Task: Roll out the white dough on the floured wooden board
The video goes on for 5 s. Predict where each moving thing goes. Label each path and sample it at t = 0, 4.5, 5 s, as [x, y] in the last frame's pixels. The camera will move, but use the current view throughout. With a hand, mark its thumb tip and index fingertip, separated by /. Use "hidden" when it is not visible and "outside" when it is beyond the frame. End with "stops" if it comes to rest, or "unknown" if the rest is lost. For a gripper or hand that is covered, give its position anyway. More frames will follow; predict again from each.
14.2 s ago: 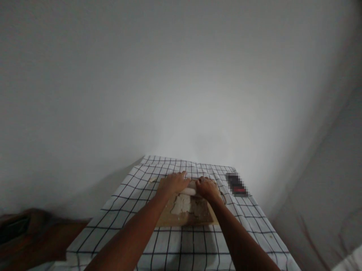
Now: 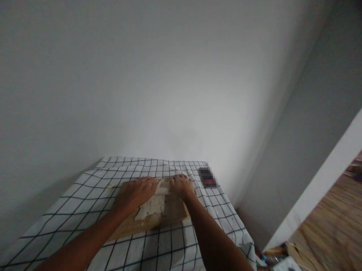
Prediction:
left hand: [152, 185]/[156, 183] [163, 173]/[160, 177] [162, 168]/[158, 175]

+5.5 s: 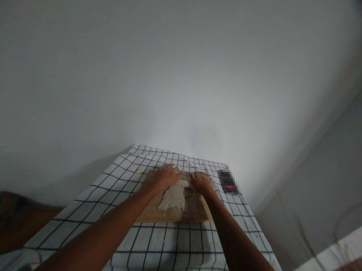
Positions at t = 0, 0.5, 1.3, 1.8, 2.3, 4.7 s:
pale wooden rolling pin: [183, 184] [183, 192] [185, 186] [185, 181] [186, 184] [184, 192]
left hand: [182, 173]/[179, 173] [180, 185]/[181, 178] unknown

